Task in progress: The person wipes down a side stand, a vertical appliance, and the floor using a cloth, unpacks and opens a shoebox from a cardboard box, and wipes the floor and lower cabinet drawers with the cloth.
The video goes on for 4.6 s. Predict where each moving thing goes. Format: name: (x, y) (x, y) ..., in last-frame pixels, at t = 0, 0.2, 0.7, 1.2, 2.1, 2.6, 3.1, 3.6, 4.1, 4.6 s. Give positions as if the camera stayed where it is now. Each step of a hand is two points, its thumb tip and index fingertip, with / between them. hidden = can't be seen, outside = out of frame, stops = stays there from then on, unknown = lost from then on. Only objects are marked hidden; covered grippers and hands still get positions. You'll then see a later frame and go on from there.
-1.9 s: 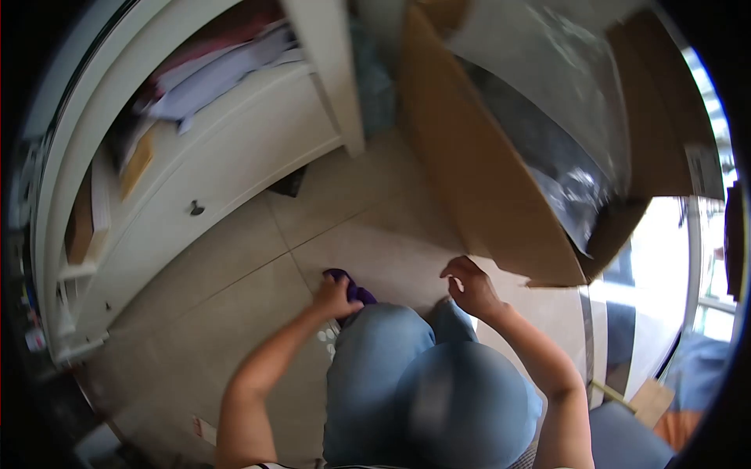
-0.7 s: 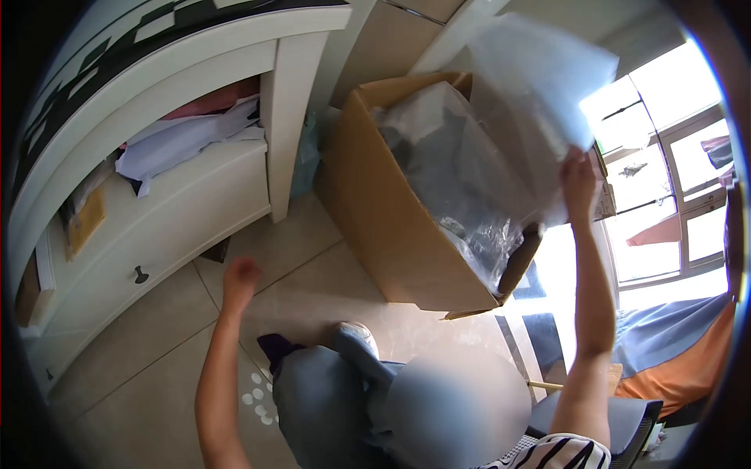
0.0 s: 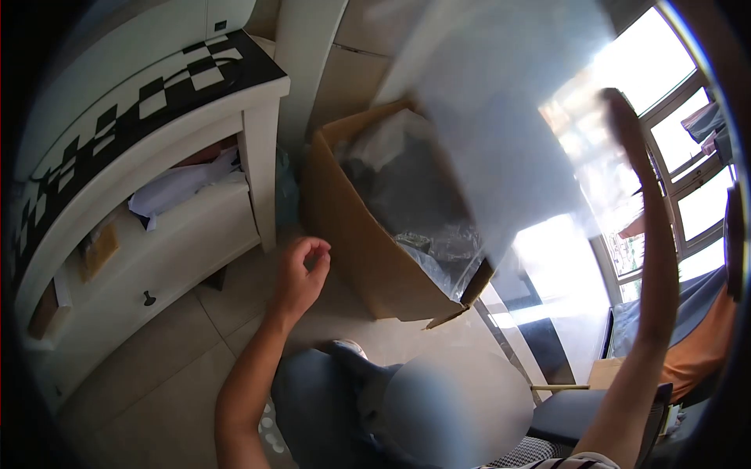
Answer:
clear plastic bag: (516, 117) (423, 147) (406, 174) (397, 170) (399, 189) (399, 189) (399, 189) (399, 189) hidden hidden
black Kolon Sport shoebox: (216, 279) (216, 279) (216, 279) (216, 279) (208, 285) (202, 316) (174, 342) (189, 365) (179, 437) (173, 440)
left hand: (325, 258)/(325, 249) (320, 258)/(319, 246) (425, 264)/(413, 241) (410, 265)/(401, 251) (196, 289)/(194, 292) (201, 373)/(197, 363) (138, 352)/(128, 352) (176, 401)/(173, 408) outside outside
right hand: (606, 101)/(597, 94) (496, 128)/(494, 129) (460, 156)/(457, 147) (460, 257)/(471, 201) (303, 309)/(283, 301) (219, 317)/(234, 296) (211, 380)/(225, 365) (203, 364)/(218, 359) (172, 425)/(184, 412) (159, 420)/(169, 407)

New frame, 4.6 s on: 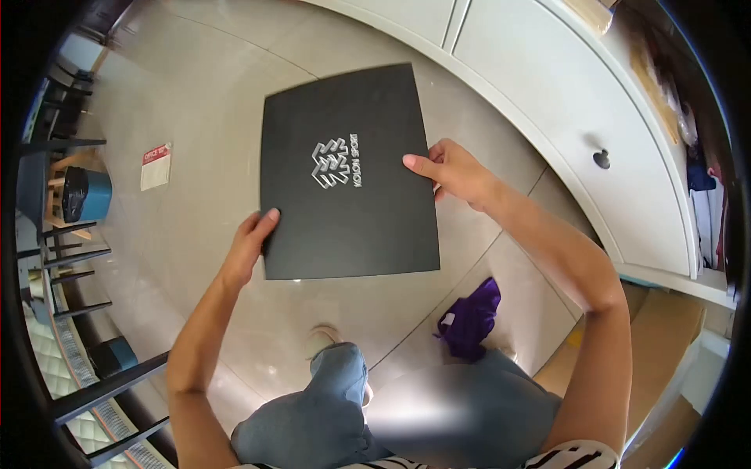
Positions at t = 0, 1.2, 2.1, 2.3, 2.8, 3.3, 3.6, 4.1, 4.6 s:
black Kolon Sport shoebox: (347, 176) (400, 199) (345, 168) (345, 163) (392, 171) (396, 168) (386, 169) (342, 215) (341, 221)
left hand: (272, 207)/(283, 208) (412, 314)/(427, 290) (285, 234)/(284, 228) (252, 177)/(267, 174) (310, 211)/(324, 211) (319, 215)/(343, 212) (323, 213)/(342, 215) (292, 238)/(305, 243) (286, 243)/(295, 248)
right hand: (406, 158)/(422, 173) (468, 142)/(440, 156) (366, 177)/(372, 138) (339, 240)/(325, 193) (326, 239)/(297, 206) (339, 244)/(317, 225) (341, 242)/(321, 234) (445, 98)/(419, 84) (460, 92)/(437, 81)

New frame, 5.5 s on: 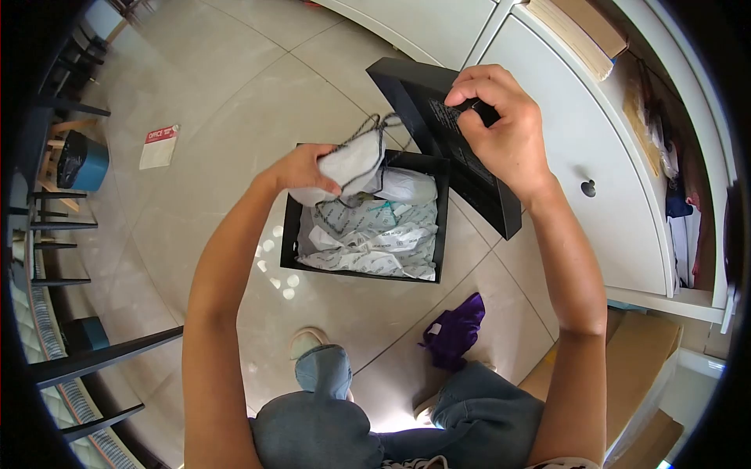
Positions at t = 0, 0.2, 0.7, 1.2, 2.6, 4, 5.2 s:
black Kolon Sport shoebox: (368, 216) (369, 215) (379, 216) (365, 215) (337, 213) (343, 226) (338, 223)
white shoe insert with dark laces: (346, 168) (357, 190) (357, 170) (357, 170) hidden hidden hidden
white printed tissue paper: (370, 242) (370, 242) (367, 224) (371, 234) (338, 280) hidden hidden
left hand: (335, 199)/(344, 162) (335, 206)/(350, 166) (350, 215)/(357, 204) (344, 245)/(336, 225) (267, 233)/(263, 239) (272, 280)/(271, 282) (273, 285)/(274, 280)
right hand: (471, 110)/(459, 101) (467, 112)/(454, 102) (472, 112)/(463, 92) (442, 148)/(436, 94) (401, 228)/(415, 224) (417, 266)/(414, 264) (420, 261)/(421, 255)

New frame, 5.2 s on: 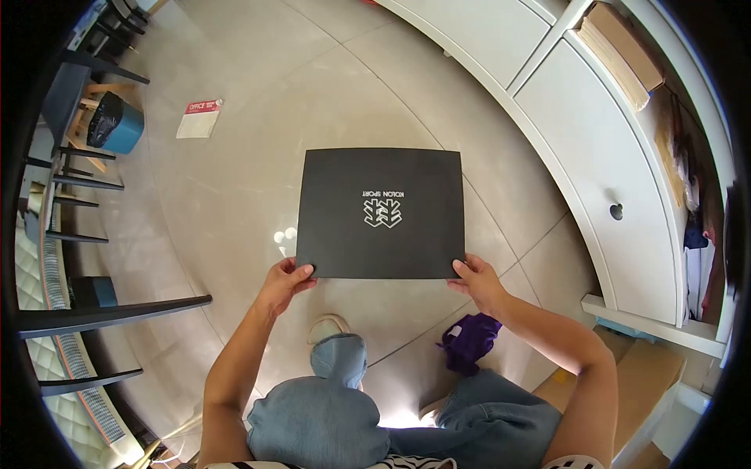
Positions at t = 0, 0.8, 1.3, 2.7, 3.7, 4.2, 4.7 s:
purple cloth: (471, 342) (471, 342) (471, 342) (532, 290) (559, 261) (476, 146) (567, 236)
black Kolon Sport shoebox: (381, 213) (382, 216) (376, 216) (324, 124) (310, 133) (292, 127) (289, 121)
left hand: (309, 265)/(309, 261) (318, 251)/(314, 245) (311, 258)/(318, 257) (322, 184)/(328, 181) (291, 180)/(292, 184) (269, 155)/(279, 163) (361, 161)/(352, 144)
right hand: (456, 260)/(454, 256) (453, 261)/(458, 257) (460, 262)/(462, 253) (532, 299)/(543, 289) (560, 261)/(562, 263) (472, 156)/(474, 143) (570, 232)/(580, 228)

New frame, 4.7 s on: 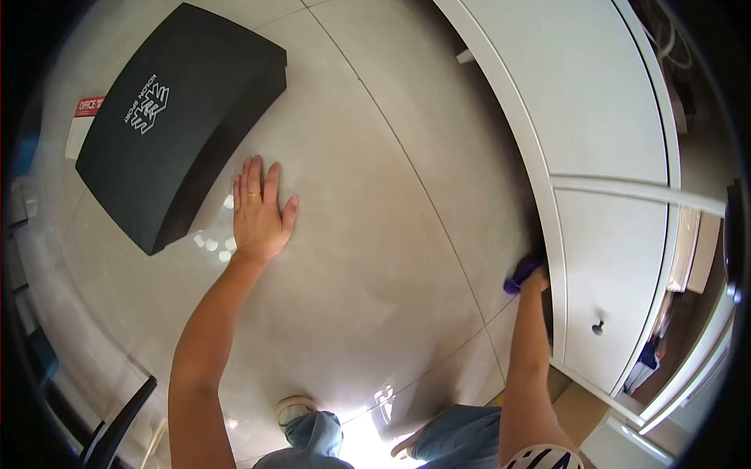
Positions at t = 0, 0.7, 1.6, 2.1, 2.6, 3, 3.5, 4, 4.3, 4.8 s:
purple cloth: (523, 273) (394, 68) (437, 109) (494, 359) (388, 232) (450, 356) (282, 331) (251, 264) (248, 262) (180, 251)
black Kolon Sport shoebox: (176, 123) (176, 123) (176, 123) (176, 123) (176, 123) (173, 114) (176, 106) (172, 107) (173, 103) (174, 100)
left hand: (290, 198)/(275, 167) (294, 199)/(277, 160) (294, 196)/(280, 158) (294, 196)/(283, 161) (235, 293)/(233, 282) (116, 233)/(136, 222) (146, 218)/(167, 220) (155, 210)/(175, 222) (156, 207)/(179, 215) (157, 204)/(188, 205)
right hand: (527, 270)/(537, 265) (401, 78)/(401, 54) (433, 126)/(428, 95) (483, 368)/(503, 355) (369, 250)/(361, 224) (437, 380)/(455, 354) (294, 347)/(266, 327) (266, 291)/(240, 252) (259, 284)/(242, 248) (200, 291)/(203, 242)

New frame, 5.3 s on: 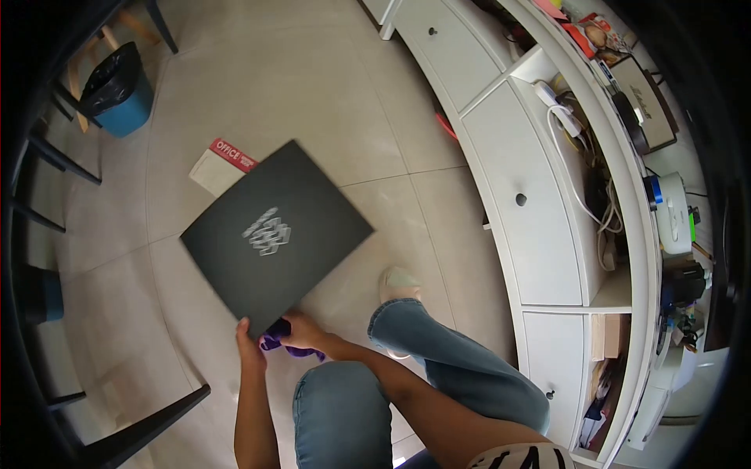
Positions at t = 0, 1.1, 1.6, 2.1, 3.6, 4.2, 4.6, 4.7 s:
purple cloth: (287, 340) (265, 260) (326, 237) (442, 270) (466, 283) (441, 191) (418, 130) (410, 118)
black Kolon Sport shoebox: (275, 234) (162, 240) stops
left hand: (242, 319)/(246, 310) (248, 262)/(245, 240) (259, 224)/(259, 215) (428, 244)/(422, 237) (462, 256)/(456, 249) (421, 180)/(415, 177) (392, 133)/(386, 128) (377, 122)/(371, 115)
right hand: (282, 339)/(275, 319) (265, 239)/(257, 235) (384, 217)/(377, 224) (493, 291)/(488, 282) (510, 300)/(512, 295) (468, 181)/(465, 175) (450, 117)/(446, 112) (449, 118)/(440, 110)

